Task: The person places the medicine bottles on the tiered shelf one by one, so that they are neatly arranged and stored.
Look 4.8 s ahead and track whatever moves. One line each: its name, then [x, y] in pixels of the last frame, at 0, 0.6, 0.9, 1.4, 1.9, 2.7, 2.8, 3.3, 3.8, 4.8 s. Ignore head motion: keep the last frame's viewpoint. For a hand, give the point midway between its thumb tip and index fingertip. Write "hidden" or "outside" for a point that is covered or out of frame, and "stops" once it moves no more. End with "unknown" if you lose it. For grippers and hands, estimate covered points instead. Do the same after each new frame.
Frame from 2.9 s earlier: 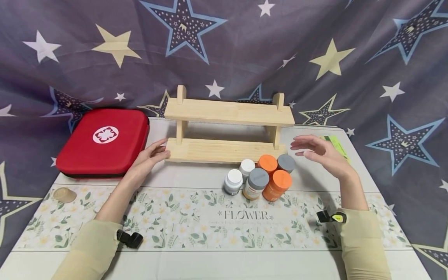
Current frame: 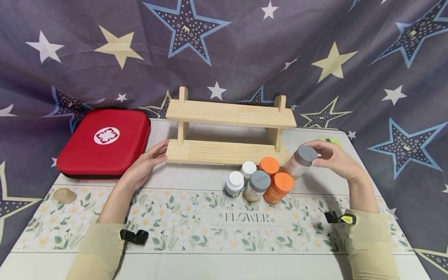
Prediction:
gray-capped medicine bottle: [300, 162] [300, 140] [292, 126] [268, 104] [242, 90] [212, 87] [210, 88] [204, 93] stops
right hand: [301, 155] [302, 131] [294, 115] [268, 92] [241, 78] [208, 75] [206, 77] [200, 82] [197, 83] [238, 99]

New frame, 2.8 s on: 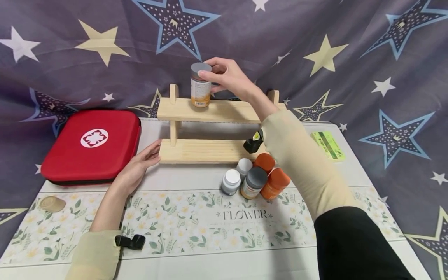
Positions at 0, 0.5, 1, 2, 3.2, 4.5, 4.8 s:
gray-capped medicine bottle: [201, 85] [195, 90] stops
right hand: [196, 73] [190, 79] [188, 80] [230, 96] [279, 154] [275, 178] [274, 178]

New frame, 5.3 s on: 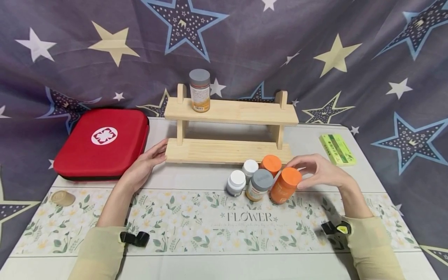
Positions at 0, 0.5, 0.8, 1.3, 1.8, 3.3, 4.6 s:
orange medicine bottle: [286, 185] [296, 176] [304, 165] [306, 139] [289, 112] [236, 88] [235, 94]
right hand: [286, 178] [297, 168] [304, 156] [307, 128] [291, 99] [234, 76] [234, 82]

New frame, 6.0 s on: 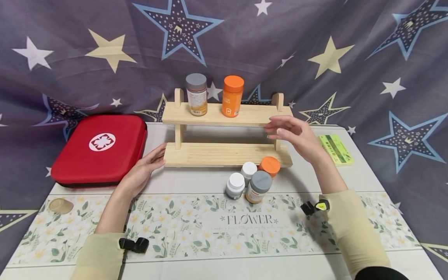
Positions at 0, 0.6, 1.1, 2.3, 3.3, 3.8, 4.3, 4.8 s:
orange medicine bottle: [269, 168] [269, 168] [269, 167] [269, 167] [278, 156] [280, 150] [284, 131] [283, 109]
right hand: [268, 125] [271, 147] [269, 160] [266, 166] [279, 148] [284, 141] [288, 122] [286, 99]

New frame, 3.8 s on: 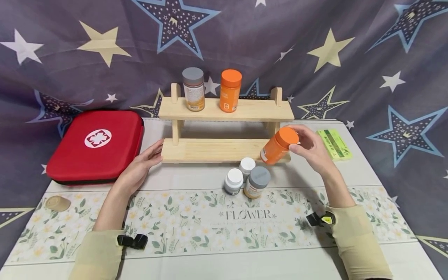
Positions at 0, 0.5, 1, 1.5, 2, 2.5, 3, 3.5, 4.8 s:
orange medicine bottle: [279, 146] [282, 127] [281, 104] [272, 93] [265, 92] stops
right hand: [283, 137] [287, 117] [285, 94] [276, 82] [266, 81] [262, 81] [262, 82] [264, 85] [275, 136]

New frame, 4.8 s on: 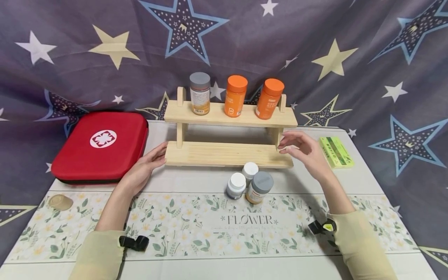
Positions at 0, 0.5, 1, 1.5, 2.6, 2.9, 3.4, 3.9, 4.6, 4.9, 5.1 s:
gray-capped medicine bottle: [260, 187] [260, 187] [260, 187] [259, 187] [266, 185] [274, 172] [266, 145] [240, 127] [205, 133] [199, 137] [198, 141]
right hand: [279, 142] [267, 167] [261, 179] [258, 182] [266, 177] [274, 163] [266, 133] [240, 115] [202, 123] [196, 128] [195, 132]

